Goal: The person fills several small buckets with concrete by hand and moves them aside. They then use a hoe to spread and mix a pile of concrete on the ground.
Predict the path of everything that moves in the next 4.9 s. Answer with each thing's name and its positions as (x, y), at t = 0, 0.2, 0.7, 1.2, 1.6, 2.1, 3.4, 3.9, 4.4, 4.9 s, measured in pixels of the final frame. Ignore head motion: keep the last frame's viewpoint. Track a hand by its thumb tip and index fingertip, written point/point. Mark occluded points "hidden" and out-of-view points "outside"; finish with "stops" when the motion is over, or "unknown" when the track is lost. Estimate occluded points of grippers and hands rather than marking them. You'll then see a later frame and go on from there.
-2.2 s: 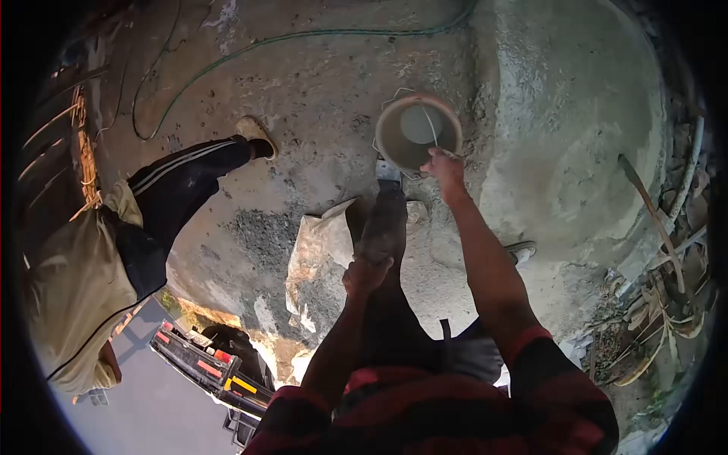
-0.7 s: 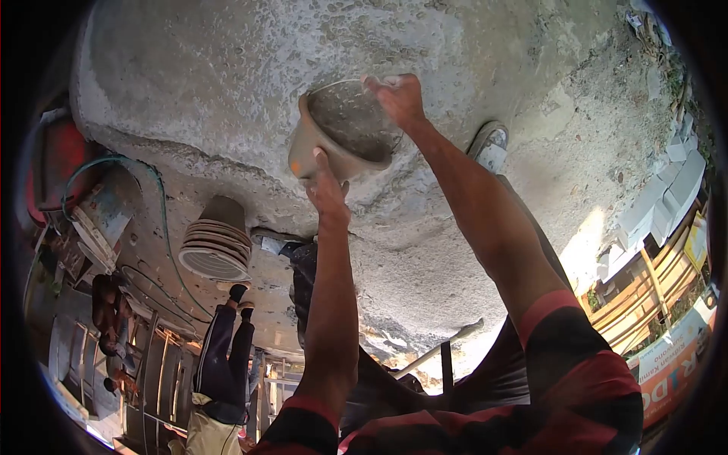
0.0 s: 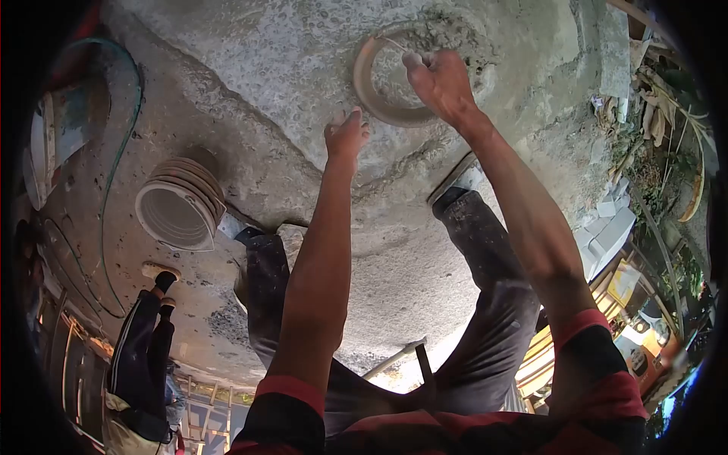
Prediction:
small bucket with wire handle: (400, 77) (364, 58) (94, 186) (128, 215) (122, 204) stops
small bucket with wire handle: (176, 213) (176, 213) (176, 213) (176, 213) (150, 230) (303, 152) (267, 234) (551, 97) (478, 82) (435, 77)
left hand: (355, 111)/(348, 114) (276, 221)/(284, 212) (230, 313)/(230, 308) (196, 282)/(202, 274) (154, 274)/(156, 275) (404, 199)/(413, 235) (243, 305)/(262, 304) (541, 87)/(542, 91) (452, 69)/(451, 73) (485, 87)/(476, 97)
right hand: (413, 60)/(428, 78) (311, 34)/(354, 56) (53, 261)/(63, 254) (103, 244)/(104, 225) (221, 241)/(225, 239) (360, 173)/(358, 159) (320, 269)/(334, 233) (560, 100)/(573, 93) (485, 81)/(494, 66) (465, 94)/(459, 92)

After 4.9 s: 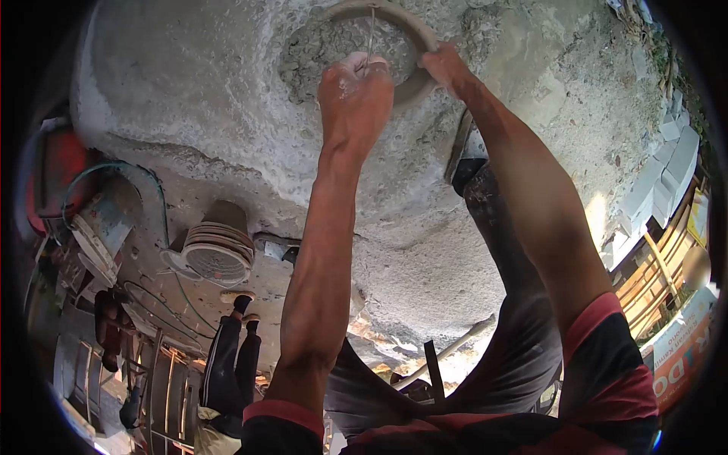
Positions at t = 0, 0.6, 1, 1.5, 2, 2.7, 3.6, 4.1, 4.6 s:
small bucket with wire handle: (370, 57) (138, 305) (174, 351) (231, 293) (239, 291) stops
small bucket with wire handle: (216, 259) (216, 259) (216, 259) (216, 259) (216, 257) (409, 128) (363, 80) (229, 238) (245, 358)
left hand: (379, 62)/(381, 79) (131, 367)/(138, 363) (166, 377)/(170, 375) (228, 311)/(232, 307) (210, 296)/(218, 290) (408, 190)/(419, 227) (330, 113)/(347, 122) (204, 331)/(221, 336) (244, 388)/(252, 394)
right hand: (418, 57)/(416, 56) (172, 294)/(186, 253) (266, 317)/(276, 304) (287, 308)/(298, 298) (278, 304)/(283, 296) (465, 135)/(462, 133) (400, 87)/(405, 86) (258, 244)/(261, 230) (252, 330)/(252, 309)

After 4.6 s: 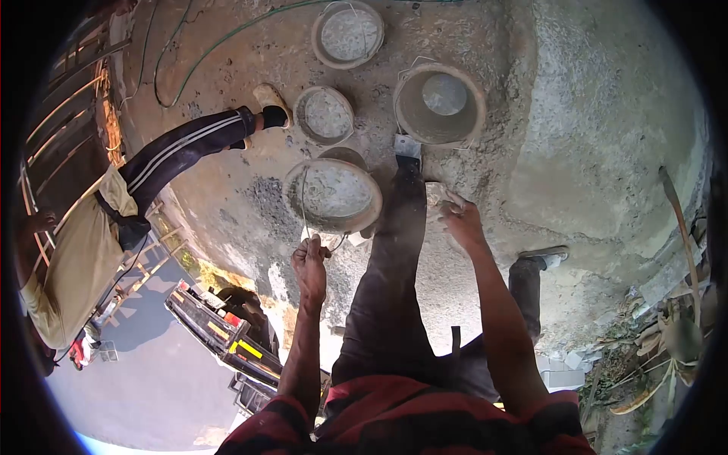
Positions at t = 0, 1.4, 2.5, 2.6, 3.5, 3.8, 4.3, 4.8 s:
small bucket with wire handle: (332, 196) (316, 177) stops
small bucket with wire handle: (439, 104) (541, 201) (580, 185) (575, 174) (425, 17) stops
small bucket with wire handle: hidden (444, 103) (444, 103) (444, 103) (444, 103) (444, 103) (522, 170) (623, 250)
left hand: (313, 232)/(320, 251) (598, 258)/(591, 267) (600, 204)/(591, 206) (607, 202)/(597, 203) (436, 15)/(435, 20) (478, 131)/(461, 103) (553, 209)/(547, 219) (628, 266)/(624, 270)
right hand: (443, 208)/(450, 190) (562, 227)/(555, 220) (585, 210)/(582, 207) (584, 205)/(580, 201) (492, 234)/(495, 231) (475, 225)/(475, 221) (523, 220)/(523, 212) (620, 269)/(618, 267)

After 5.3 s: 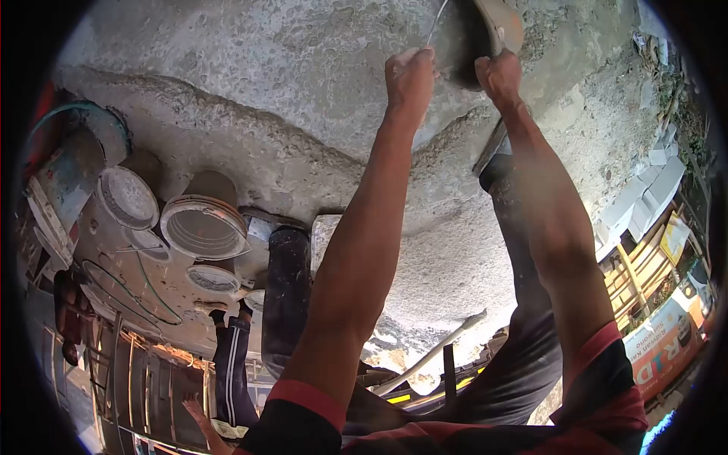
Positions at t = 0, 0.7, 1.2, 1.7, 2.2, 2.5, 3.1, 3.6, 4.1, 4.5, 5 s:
small bucket with wire handle: (472, 34) (187, 214) (151, 338) (165, 281) stops
small bucket with wire handle: (204, 227) (204, 227) (204, 227) (204, 227) (181, 250) (150, 341) (564, 22) (416, 36) (213, 210) (166, 349) (190, 338)
left hand: (427, 52)/(435, 59) (148, 371)/(170, 373) (140, 374)/(147, 375) (160, 295)/(161, 290) (210, 282)/(219, 271) (180, 347)/(194, 361) (557, 11)/(564, 25) (392, 53)/(405, 71) (201, 330)/(229, 316) (173, 398)/(182, 390) (194, 358)/(200, 353)
right hand: (480, 55)/(487, 53) (239, 217)/(249, 190) (274, 319)/(282, 294) (343, 286)/(354, 272) (222, 272)/(228, 253) (278, 245)/(292, 212) (583, 38)/(587, 38) (452, 63)/(468, 41) (303, 168)/(314, 149) (182, 327)/(180, 315) (194, 336)/(192, 328)

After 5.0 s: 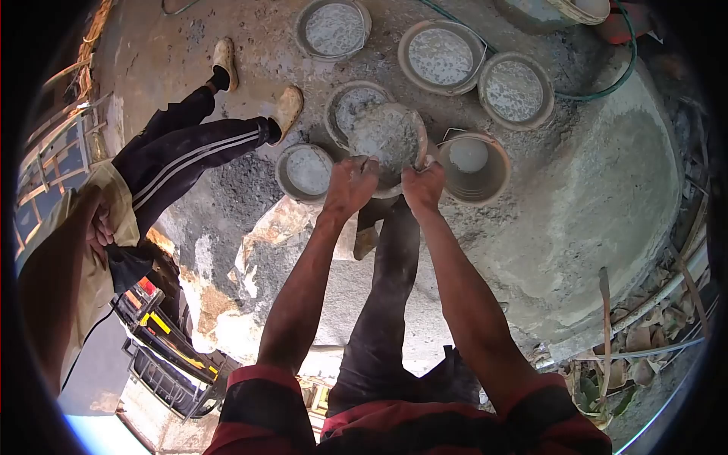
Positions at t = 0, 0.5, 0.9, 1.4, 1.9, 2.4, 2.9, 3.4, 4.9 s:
small bucket with wire handle: (387, 146) (380, 151) (338, 166) (312, 178) (443, 128) (481, 64) (524, 154) (540, 293) (465, 165)
left hand: (376, 163)/(373, 168) (362, 182)/(366, 185) (297, 201)/(310, 211) (298, 205)/(308, 214) (401, 139)/(404, 164) (422, 74)/(430, 79) (565, 201)/(559, 202) (556, 321)/(550, 321) (510, 226)/(497, 238)
right hand: (409, 167)/(417, 162) (403, 173)/(409, 170) (332, 189)/(338, 185) (325, 193)/(331, 189) (440, 153)/(445, 155) (460, 77)/(469, 75) (544, 207)/(542, 204) (538, 316)/(534, 315) (495, 269)/(492, 257)

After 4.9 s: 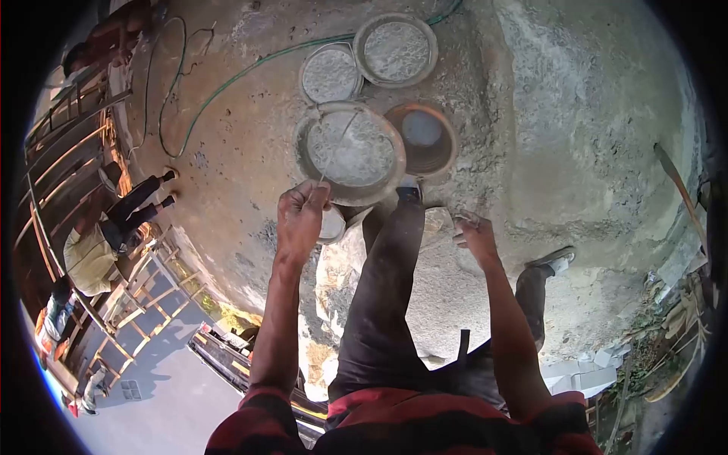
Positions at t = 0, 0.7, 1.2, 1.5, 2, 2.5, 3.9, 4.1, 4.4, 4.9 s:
small bucket with wire handle: (350, 152) (287, 147) stops
small orange-rimmed bucket: (421, 140) (421, 140) (474, 164) (568, 211) (615, 226) (565, 163) (334, 183) (326, 169) (341, 164) (349, 164)
left hand: (327, 186)/(329, 202) (365, 147)/(352, 144) (499, 195)/(498, 208) (612, 271)/(607, 278) (612, 212)/(610, 217) (551, 158)/(550, 164) (343, 202)/(345, 210) (321, 182)/(322, 183) (329, 178)/(332, 176) (392, 122)/(384, 114)
right hand: (462, 222)/(463, 211) (443, 217)/(441, 216) (500, 208)/(504, 200) (563, 224)/(556, 216) (616, 231)/(628, 231) (564, 180)/(581, 176) (433, 229)/(439, 214) (457, 239)/(460, 231) (455, 246)/(458, 240) (448, 233)/(447, 227)

